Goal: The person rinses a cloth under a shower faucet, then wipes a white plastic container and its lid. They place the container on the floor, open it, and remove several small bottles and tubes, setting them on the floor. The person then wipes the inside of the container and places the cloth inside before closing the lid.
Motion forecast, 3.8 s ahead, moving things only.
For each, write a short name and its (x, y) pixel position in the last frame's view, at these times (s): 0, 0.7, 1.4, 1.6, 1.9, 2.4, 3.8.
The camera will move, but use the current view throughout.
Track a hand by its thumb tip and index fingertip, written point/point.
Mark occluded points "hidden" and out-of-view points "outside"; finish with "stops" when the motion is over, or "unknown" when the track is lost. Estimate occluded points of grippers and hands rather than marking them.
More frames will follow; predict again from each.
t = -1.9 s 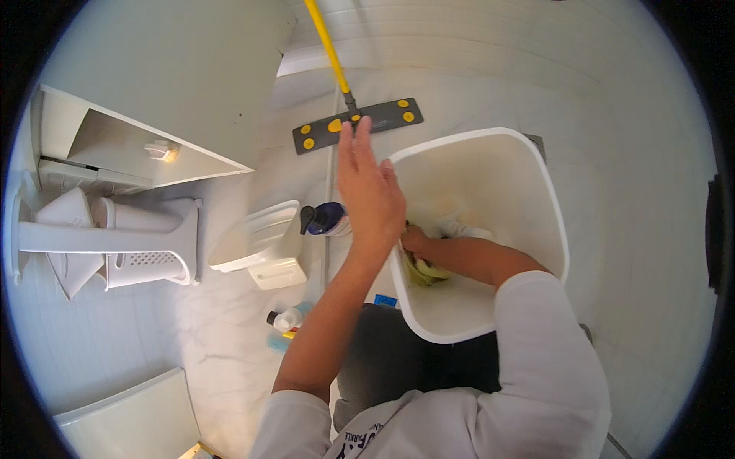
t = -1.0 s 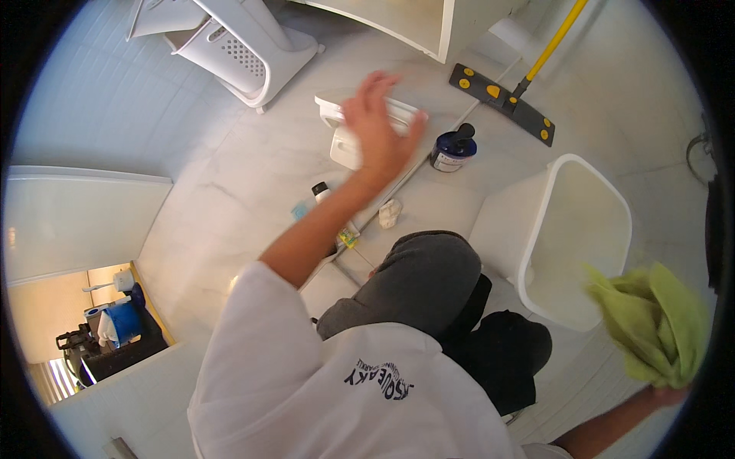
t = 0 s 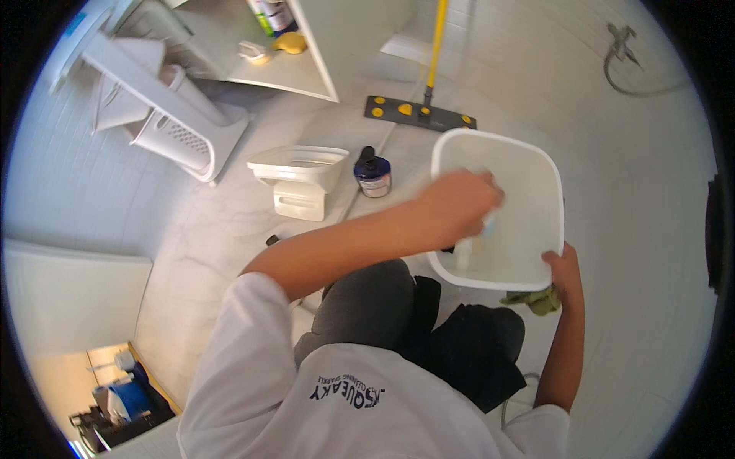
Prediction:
dark blue pump bottle: (372, 174) (374, 178) (522, 144) (481, 218) (443, 206) stops
small pale blue bottle with white pump: (489, 218) (468, 207) (468, 207) hidden hidden hidden hidden
light blue tube with black cap: (289, 286) (289, 286) (289, 286) (289, 286) (289, 286) (282, 280) (451, 223)
white and yellow tube with black cap: (274, 242) (274, 242) (274, 242) (274, 242) (274, 242) (274, 242) (295, 269)
left hand: (475, 224)/(491, 206) (369, 164)/(364, 156) (485, 86)/(482, 55) (485, 187)/(484, 183) (452, 182)/(470, 170) (282, 274)/(255, 282) (274, 217)/(245, 226)

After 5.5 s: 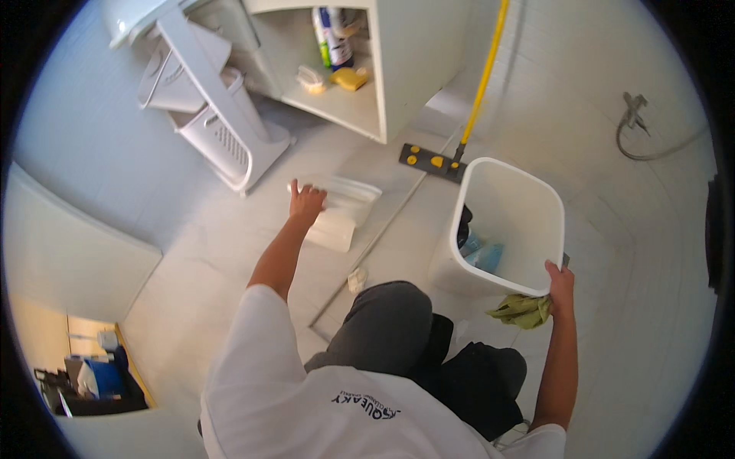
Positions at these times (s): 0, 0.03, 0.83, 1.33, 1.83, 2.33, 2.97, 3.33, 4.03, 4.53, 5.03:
green cloth: (521, 310) (521, 308) (565, 291) (540, 304) (546, 311) (533, 287) (510, 251) (493, 227) (287, 231) (273, 242) (292, 256)
white plastic bin: (503, 229) (503, 227) (488, 276) (489, 287) (501, 250) (519, 247) (501, 244) (411, 238) (197, 230) (143, 176) (151, 178)
white swing-top bin lid: (339, 209) (337, 209) (520, 191) (514, 216) (517, 211) (524, 206) (499, 209) (386, 199) (162, 205) (116, 157) (128, 158)
left hand: (320, 208)/(320, 194) (320, 208)/(320, 195) (448, 139)/(458, 149) (460, 186)/(456, 186) (458, 191)/(455, 190) (469, 204)/(462, 205) (439, 221)/(445, 247) (329, 241)/(337, 259) (151, 257)/(170, 258) (137, 174)/(125, 192) (144, 162)/(133, 174)
right hand: (550, 260)/(544, 262) (551, 256)/(544, 260) (601, 247)/(579, 264) (562, 253)/(549, 259) (564, 258)/(549, 268) (565, 202)/(551, 221) (552, 195)/(538, 216) (457, 170)/(454, 195) (273, 197)/(292, 214) (265, 215)/(284, 228) (284, 230)/(302, 241)

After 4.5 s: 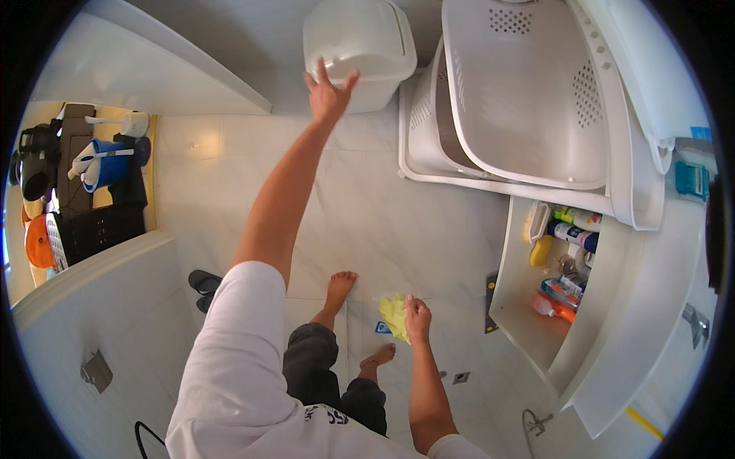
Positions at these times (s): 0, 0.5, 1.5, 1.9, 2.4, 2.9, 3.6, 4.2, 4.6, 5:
green cloth: (395, 316) (394, 328) (413, 374) (416, 387) (411, 381) (411, 383) (413, 381) (446, 374) (395, 331) hidden
white plastic bin: (363, 90) (362, 90) hidden hidden hidden hidden hidden (346, 91) stops
crumpled white tissue: (395, 306) (395, 306) (395, 306) (390, 298) (389, 318) (392, 319) (390, 317) (266, 301) (164, 334) (136, 329)
blue sachet: (384, 328) (384, 328) (384, 328) (384, 328) (389, 327) (391, 328) (389, 323) (296, 330) (218, 329) (145, 319)
left hand: (358, 72)/(317, 57) (377, 52)/(345, 29) (369, 309)/(370, 300) (388, 306)/(387, 301) (383, 325)/(381, 315) (366, 294)/(361, 287) (366, 294)/(361, 290) (275, 314)/(268, 311) (179, 334)/(176, 336) (143, 323)/(149, 324)
right hand: (409, 296)/(407, 306) (405, 308)/(404, 319) (422, 371)/(419, 378) (422, 386)/(420, 391) (422, 383)/(417, 389) (421, 384)/(418, 390) (422, 383)/(419, 389) (455, 376)/(457, 366) (442, 333)/(446, 301) unknown

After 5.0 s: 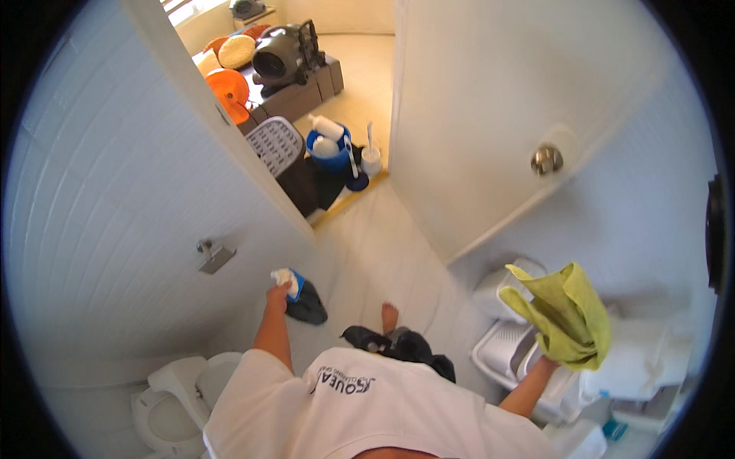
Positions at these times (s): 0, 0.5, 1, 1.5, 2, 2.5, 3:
green cloth: (563, 316) (449, 185) (432, 141) (401, 121) (402, 121) (392, 119) (368, 100)
crumpled white tissue: (285, 280) (304, 222) (324, 162) (325, 137) (337, 137) hidden hidden
blue sachet: (296, 283) (317, 230) (335, 173) (332, 151) hidden hidden hidden
left hand: (292, 283)/(287, 285) (308, 228)/(305, 233) (328, 166)/(327, 172) (332, 146)/(325, 150) (338, 148)/(332, 146) (312, 114)/(308, 114) (284, 198)/(294, 212)
right hand: (580, 336)/(581, 313) (444, 181)/(457, 174) (416, 138)/(427, 132) (395, 119)/(398, 115) (394, 122)/(398, 121) (387, 113)/(391, 110) (364, 89)/(364, 94)

